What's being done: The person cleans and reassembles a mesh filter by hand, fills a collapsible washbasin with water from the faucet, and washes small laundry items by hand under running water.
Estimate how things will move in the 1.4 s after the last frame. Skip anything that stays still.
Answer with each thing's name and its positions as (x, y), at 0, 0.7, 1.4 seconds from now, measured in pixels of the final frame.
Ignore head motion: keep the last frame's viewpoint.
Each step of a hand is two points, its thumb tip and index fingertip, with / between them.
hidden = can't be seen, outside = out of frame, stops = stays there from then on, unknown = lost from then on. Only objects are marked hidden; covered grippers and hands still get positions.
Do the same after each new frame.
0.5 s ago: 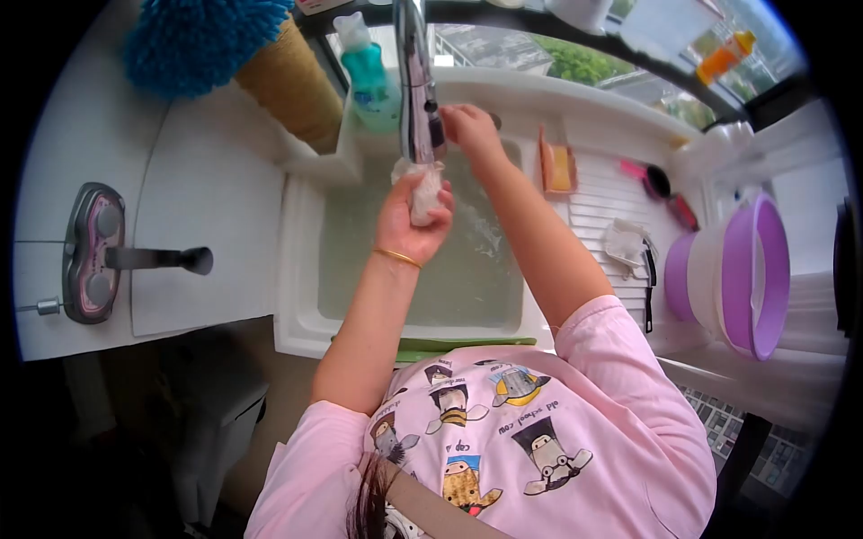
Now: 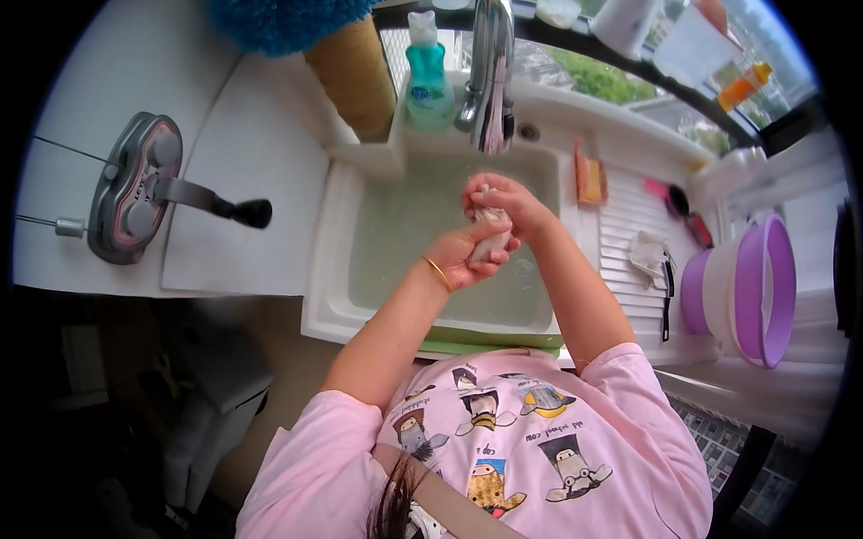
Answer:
small wet white cloth: (489, 229) (531, 261) (571, 292)
left hand: (503, 223)/(510, 227) (465, 256)/(457, 249) (557, 254)/(565, 262)
right hand: (477, 194)/(460, 181) (475, 228)/(474, 223) (586, 328)/(601, 303)

